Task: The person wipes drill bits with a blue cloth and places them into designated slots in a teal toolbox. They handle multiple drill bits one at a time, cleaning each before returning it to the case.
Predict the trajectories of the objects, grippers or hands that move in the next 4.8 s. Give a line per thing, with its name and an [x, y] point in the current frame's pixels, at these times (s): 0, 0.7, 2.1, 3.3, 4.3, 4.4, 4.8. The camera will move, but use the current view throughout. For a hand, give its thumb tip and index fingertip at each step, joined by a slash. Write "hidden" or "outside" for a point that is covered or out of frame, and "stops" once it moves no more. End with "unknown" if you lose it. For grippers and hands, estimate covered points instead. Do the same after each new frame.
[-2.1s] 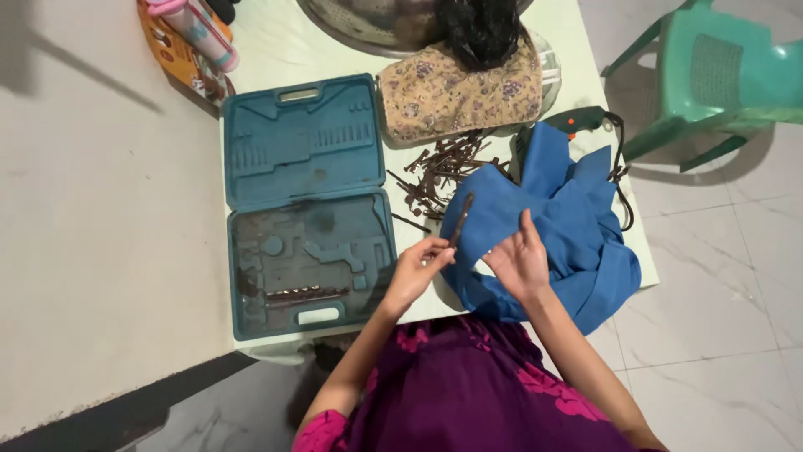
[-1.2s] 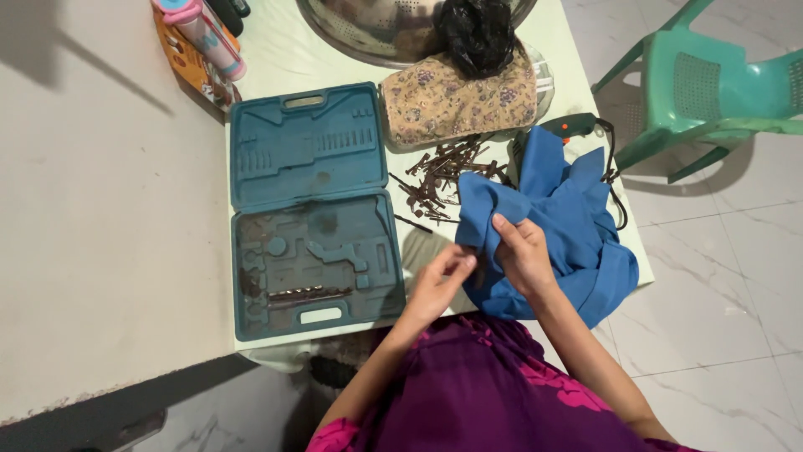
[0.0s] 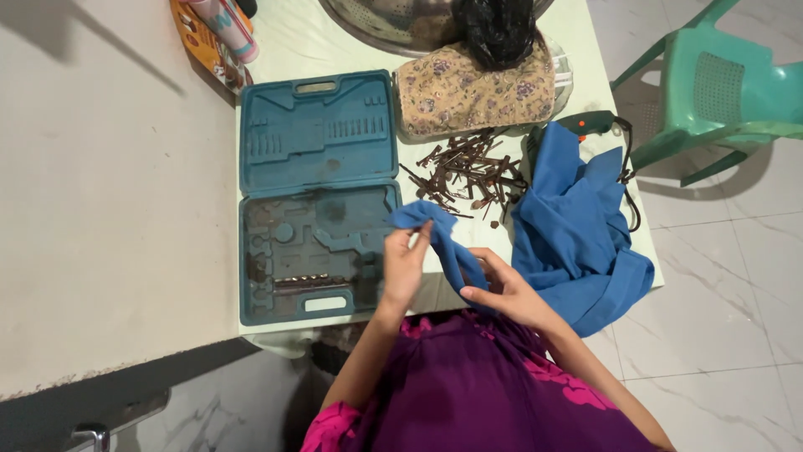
blue cloth: [561, 245] [559, 235] [556, 235] [550, 230] stops
left hand: [432, 224]/[442, 218] [458, 234]/[453, 206] [411, 224]/[407, 218] [418, 232]/[423, 230] [433, 229]/[431, 225] stops
right hand: [464, 294]/[457, 255] [477, 274]/[472, 253] [489, 268]/[504, 244] [504, 260]/[510, 256] [503, 257]/[511, 256] [500, 260]/[505, 260] [502, 258]/[502, 262]

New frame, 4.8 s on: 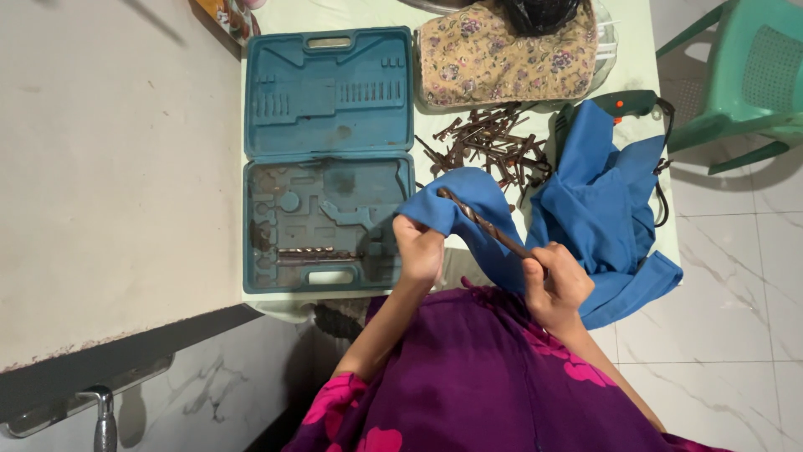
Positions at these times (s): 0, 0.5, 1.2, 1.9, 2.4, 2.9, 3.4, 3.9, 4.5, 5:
large rusty drill bit: [486, 226] [483, 224] [483, 218] [469, 208] [464, 202] [467, 205] [470, 203] [463, 200] [483, 194] [501, 183]
left hand: [454, 215]/[449, 211] [458, 220]/[453, 220] [468, 220]/[462, 217] [461, 221]/[455, 212] [463, 224]/[457, 214] [468, 229]/[462, 217] [473, 230]/[464, 219] [472, 230]/[473, 222] [467, 226]/[474, 217] [469, 224]/[457, 203]
right hand: [526, 255]/[525, 258] [525, 252]/[517, 267] [522, 219]/[531, 264] [499, 241]/[494, 243] [501, 236]/[489, 257] [506, 234]/[493, 258] [508, 225]/[498, 251] [521, 216]/[497, 250] [511, 204]/[479, 212] [518, 222]/[495, 189]

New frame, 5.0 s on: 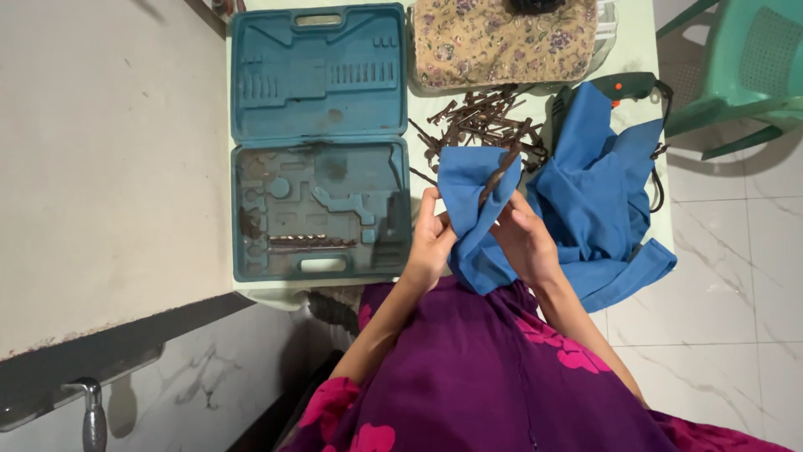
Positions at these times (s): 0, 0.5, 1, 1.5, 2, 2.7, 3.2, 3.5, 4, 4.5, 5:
large rusty drill bit: [498, 173] [519, 176] [462, 209] [429, 207] [426, 197] [430, 197] [418, 199] [425, 201] [438, 206] stops
left hand: [465, 215]/[453, 194] [455, 220]/[467, 193] [461, 203]/[475, 199] [410, 180]/[409, 185] [381, 176]/[396, 176] [382, 178]/[397, 176] [400, 192]/[400, 187] [437, 212]/[446, 198] [398, 194]/[411, 189] [392, 187]/[406, 184] [392, 186]/[405, 181]
right hand: [515, 213]/[492, 179] [507, 200]/[495, 189] [479, 223]/[461, 230] [471, 234]/[453, 236] [508, 208]/[496, 189] [501, 213]/[490, 191] [500, 208]/[485, 192] [518, 199]/[493, 192] [486, 224]/[482, 204] [454, 240]/[447, 208] [463, 235]/[452, 206]

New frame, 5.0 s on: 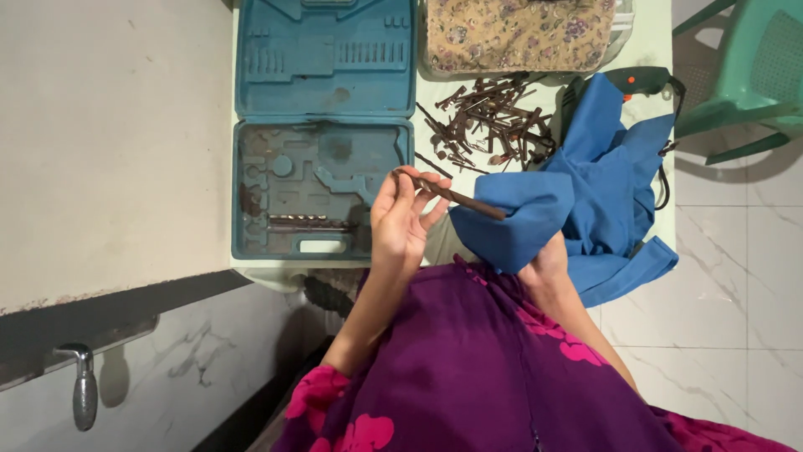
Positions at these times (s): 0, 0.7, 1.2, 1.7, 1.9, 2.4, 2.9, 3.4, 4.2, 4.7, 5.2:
large rusty drill bit: [452, 196] [453, 200] [459, 206] [461, 220] [459, 216] [456, 206] [451, 201] [454, 202] [465, 202] [446, 204] [441, 204]
left hand: [401, 175]/[414, 171] [414, 174]/[427, 172] [446, 185]/[459, 185] [447, 194]/[463, 204] [448, 193]/[458, 197] [439, 178]/[455, 176] [434, 169]/[448, 154] [436, 175]/[458, 166] [468, 199]/[490, 188] [444, 184]/[442, 177] [409, 164]/[429, 160]
right hand: [471, 228]/[461, 199] [501, 209]/[472, 191] [488, 236]/[481, 234] [486, 241]/[476, 236] [481, 244]/[471, 235] [481, 235]/[481, 245] [475, 242]/[472, 241] [476, 232]/[472, 241] [482, 219]/[470, 224] [467, 233]/[466, 251] [473, 241]/[464, 258]

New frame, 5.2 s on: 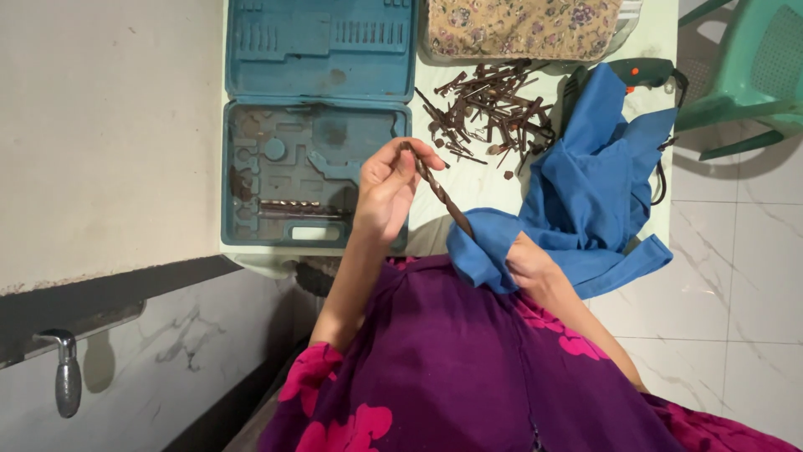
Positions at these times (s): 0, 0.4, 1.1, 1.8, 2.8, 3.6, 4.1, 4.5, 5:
large rusty drill bit: [440, 193] [455, 165] [449, 153] [475, 216] [455, 191] [449, 185] [441, 186] [452, 172] [443, 180]
blue cloth: [573, 197] [575, 194] [585, 183] [579, 189] [576, 189] stops
left hand: [408, 151]/[429, 147] [470, 184]/[488, 169] [452, 183]/[466, 172] [474, 218]/[470, 205] [451, 167]/[440, 179] [429, 162]/[433, 150] [435, 160]/[427, 156] [465, 171]/[458, 153] [438, 149]/[426, 161]
right hand: [471, 232]/[462, 249] [479, 219]/[481, 228] [546, 169]/[530, 169] [514, 214]/[498, 218] [483, 217]/[477, 225] [485, 217]/[470, 215] [502, 186]/[489, 189] [469, 195]/[460, 207] [462, 204]/[446, 202]

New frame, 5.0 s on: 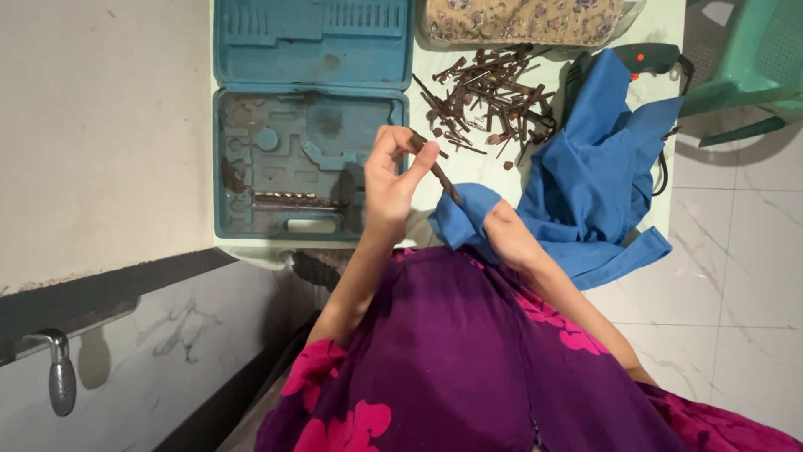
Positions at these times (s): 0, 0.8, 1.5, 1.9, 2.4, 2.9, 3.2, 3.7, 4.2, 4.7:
large rusty drill bit: [440, 176] [422, 167] [414, 167] [418, 162] [424, 162] [426, 163] [426, 168] [417, 162] [428, 163] [422, 170]
blue cloth: [572, 182] [572, 180] [567, 181] [566, 181] [567, 177] [568, 176] [568, 177] [570, 181] [577, 186] [586, 195]
left hand: [435, 143]/[423, 156] [418, 141]/[407, 144] [408, 145]/[410, 151] [393, 142]/[402, 138] [399, 145]/[410, 139] [401, 148]/[413, 112] [403, 151]/[415, 116] [384, 147]/[393, 113] [412, 156]/[419, 124] [445, 183]/[443, 172]
right hand: [460, 198]/[443, 197] [463, 207]/[464, 227] [456, 214]/[448, 216] [479, 189]/[472, 178] [474, 190]/[467, 172] [483, 197]/[474, 176] [472, 204]/[454, 187] [482, 191]/[463, 196] [480, 204]/[477, 209] [465, 207]/[463, 212]

